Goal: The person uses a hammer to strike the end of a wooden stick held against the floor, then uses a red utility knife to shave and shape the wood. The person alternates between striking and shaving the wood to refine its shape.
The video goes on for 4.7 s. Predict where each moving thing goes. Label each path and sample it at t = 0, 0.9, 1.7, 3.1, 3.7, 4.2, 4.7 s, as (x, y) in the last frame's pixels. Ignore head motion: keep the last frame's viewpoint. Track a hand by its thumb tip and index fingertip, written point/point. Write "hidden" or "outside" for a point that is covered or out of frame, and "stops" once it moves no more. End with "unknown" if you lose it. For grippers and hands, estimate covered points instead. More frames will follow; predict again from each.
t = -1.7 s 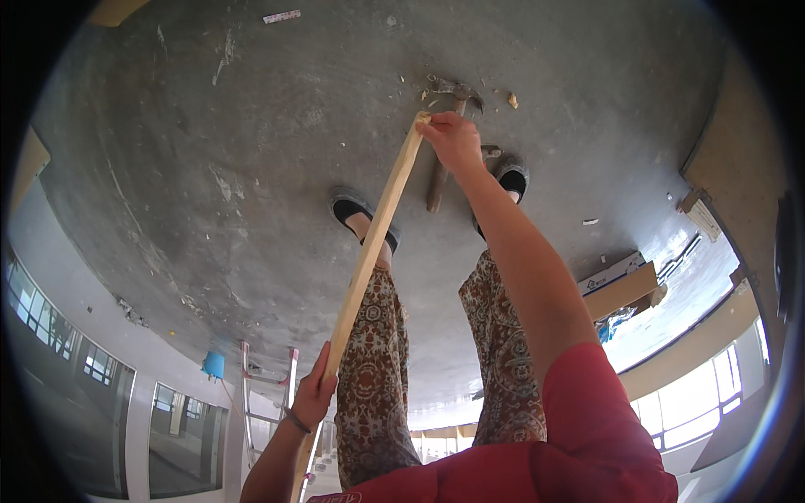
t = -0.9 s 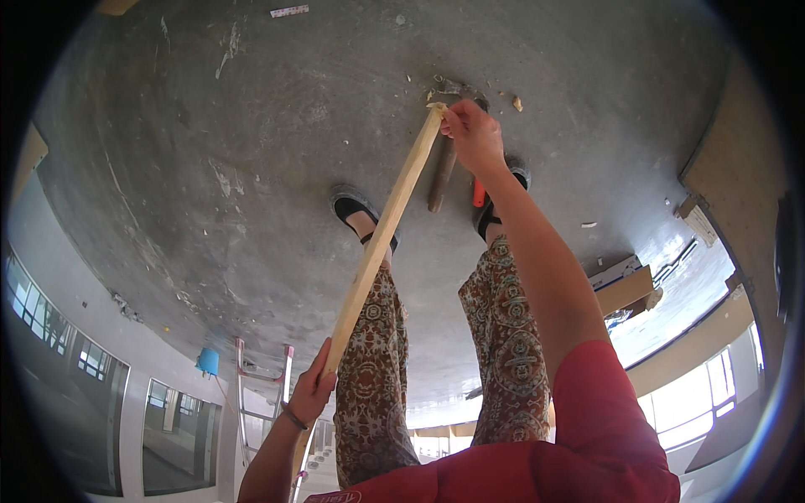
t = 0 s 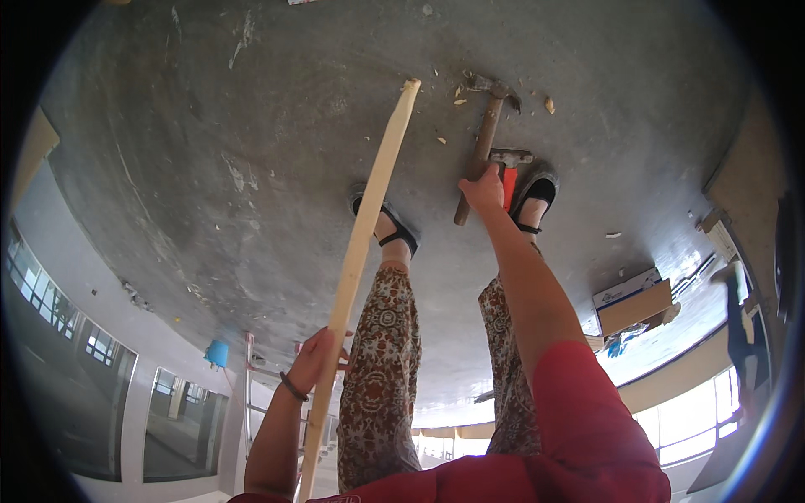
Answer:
long wooden stick: (348, 283) (320, 210) (305, 218) (332, 225) (360, 256) (372, 258) (372, 276)
wooden-handled claw hammer: (485, 138) (437, 99) (463, 102) (553, 118) stops
left hand: (329, 331)/(343, 329) (290, 250)/(290, 260) (280, 246)/(273, 252) (305, 297)/(290, 298) (321, 332)/(305, 330) (328, 339)/(317, 325) (333, 345)/(322, 333)
right hand: (465, 183)/(485, 170) (472, 138)/(487, 126) (483, 146)/(500, 142) (549, 141)/(559, 143) (479, 100)/(491, 87) (482, 100)/(499, 95) (487, 119)/(498, 124)

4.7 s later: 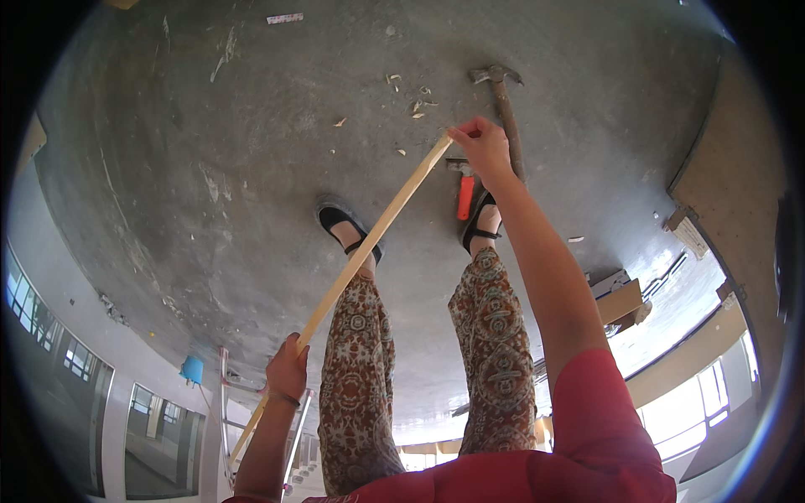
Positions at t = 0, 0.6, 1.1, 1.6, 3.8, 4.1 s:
long wooden stick: (342, 279) (357, 282) (350, 291) (382, 290) (393, 314) (395, 322)
red-handled scraper knife: (467, 185) (467, 185) (467, 184) (451, 172) (449, 148) (443, 144)
left hand: (306, 350)/(295, 338) (328, 362)/(315, 352) (329, 371)/(322, 342) (370, 384)/(373, 369) (393, 379)/(391, 361) (398, 379)/(394, 364)
right hand: (450, 132)/(460, 136) (460, 125)/(468, 124) (460, 204)/(476, 199) (435, 199)/(459, 192) (447, 157)/(450, 142) (442, 159)/(445, 145)

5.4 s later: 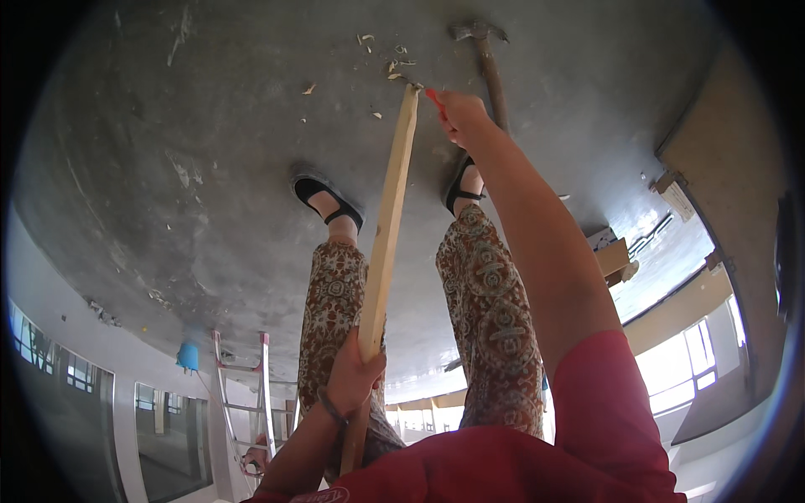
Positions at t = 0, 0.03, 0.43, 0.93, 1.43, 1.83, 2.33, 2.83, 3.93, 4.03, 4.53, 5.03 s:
long wooden stick: (379, 277) (378, 275) (375, 282) (379, 252) (382, 238) (379, 244) (381, 248) (378, 251) (377, 249) (377, 251) (359, 268) (379, 273)
wooden-handled claw hammer: (492, 80) (492, 80) (492, 80) (492, 80) (490, 72) (514, 120) (510, 129) (560, 155) (540, 114) (531, 107) stops
red-handled scraper knife: (431, 96) (433, 94) (428, 107) (433, 119) (431, 100) (436, 98) (436, 96) (438, 98) (441, 105) (442, 110) (414, 104) (429, 92)
left hand: (384, 356)/(377, 339) (384, 356)/(377, 338) (372, 287)/(354, 251) (428, 129)/(435, 108) (426, 107)/(439, 90) (426, 102)/(439, 86) (430, 101)/(436, 84) (428, 103)/(440, 86) (434, 108)/(441, 90) (433, 111)/(441, 94) (373, 262)/(379, 243) (393, 298)/(390, 267)
right hand: (436, 94)/(433, 100) (436, 93)/(434, 97) (422, 109)/(428, 113) (427, 92)/(417, 104) (487, 94)/(506, 82) (501, 148)/(514, 136) (497, 152)/(518, 137) (519, 158)/(538, 153) (531, 116)/(544, 117) (516, 110)/(544, 102) (422, 117)/(418, 96) (429, 100)/(436, 85)

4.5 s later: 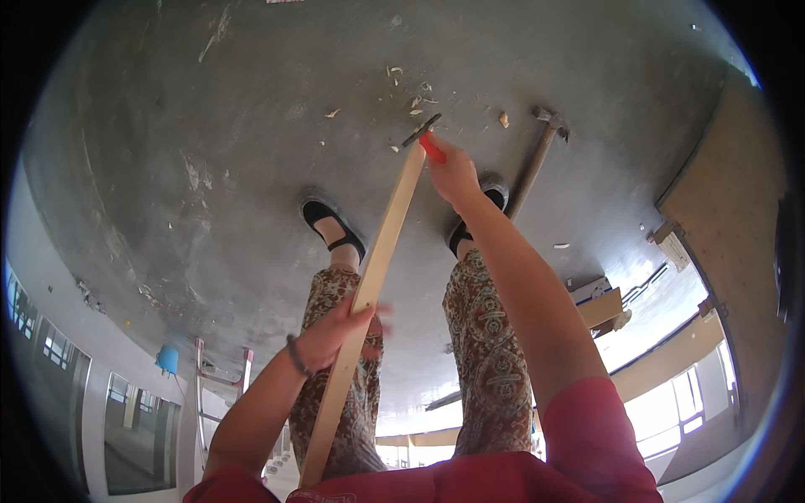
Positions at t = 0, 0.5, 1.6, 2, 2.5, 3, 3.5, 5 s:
long wooden stick: (364, 302) (383, 309) (383, 327) (383, 327) (383, 327) (384, 307) (396, 305) (384, 307)
red-handled scraper knife: (429, 145) (444, 134) (412, 257) (399, 287) (404, 290) (475, 153) (464, 146) (478, 142)
left hand: (377, 297)/(383, 279) (393, 335)/(392, 303) (357, 273)/(323, 239) (342, 270)/(336, 264) (357, 272)/(344, 261) (386, 296)/(406, 288) (413, 305)/(408, 291) (393, 321)/(397, 309)
right hand: (435, 159)/(433, 137) (443, 143)/(451, 128) (437, 274)/(424, 244) (429, 305)/(410, 276) (438, 310)/(418, 281) (482, 178)/(484, 146) (463, 162)/(470, 139) (479, 156)/(484, 135)

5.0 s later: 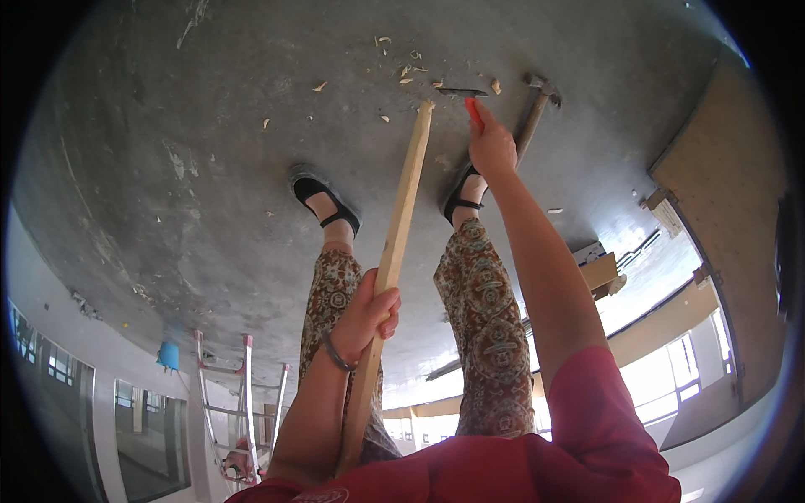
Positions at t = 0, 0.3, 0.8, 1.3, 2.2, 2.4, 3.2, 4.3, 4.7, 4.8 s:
long wooden stick: (386, 279) (379, 280) (384, 275) (386, 270) (389, 268) (389, 273) (386, 267) (339, 316) (321, 349) (316, 364)
red-handled scraper knife: (472, 109) (469, 98) (496, 142) (484, 140) (440, 119) (439, 122) (434, 114) (455, 154) (462, 221) (478, 242)
left hand: (396, 292)/(399, 280) (389, 291)/(388, 284) (392, 288)/(396, 276) (392, 279)/(399, 270) (394, 272)/(403, 271) (396, 275)/(404, 274) (373, 259)/(400, 264) (324, 372)/(302, 350) (314, 420)/(325, 415) (303, 434)/(325, 436)
right hand: (473, 123)/(478, 102) (467, 116)/(474, 92) (491, 169)/(513, 139) (479, 166)/(503, 136) (435, 129)/(450, 119) (434, 131)/(447, 121) (434, 131)/(442, 109) (435, 169)/(423, 146) (426, 258)/(415, 233) (430, 274)/(427, 248)

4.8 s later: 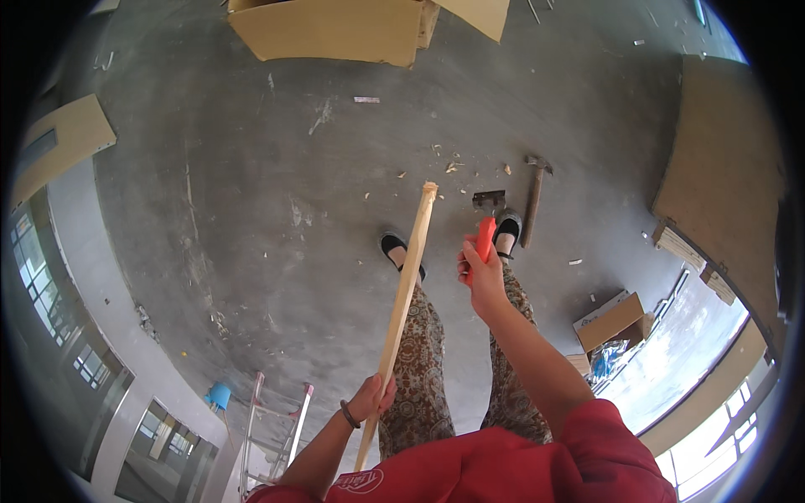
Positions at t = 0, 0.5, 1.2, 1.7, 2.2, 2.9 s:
long wooden stick: (398, 321) (401, 359) (426, 440) (372, 367) (381, 360) (456, 242)
red-handled scraper knife: (485, 230) (502, 195) (637, 225) (579, 275) (570, 334) (445, 364)
left hand: (376, 376)/(389, 391) (361, 407)/(377, 434) (362, 468)/(380, 494) (362, 419)/(372, 429) (384, 449)/(397, 437) (454, 368)/(451, 335)
right hand: (464, 243)/(464, 238) (479, 212)/(463, 210) (589, 231)/(567, 226) (562, 301)/(582, 283) (550, 362)/(584, 333) (521, 302)/(526, 276)

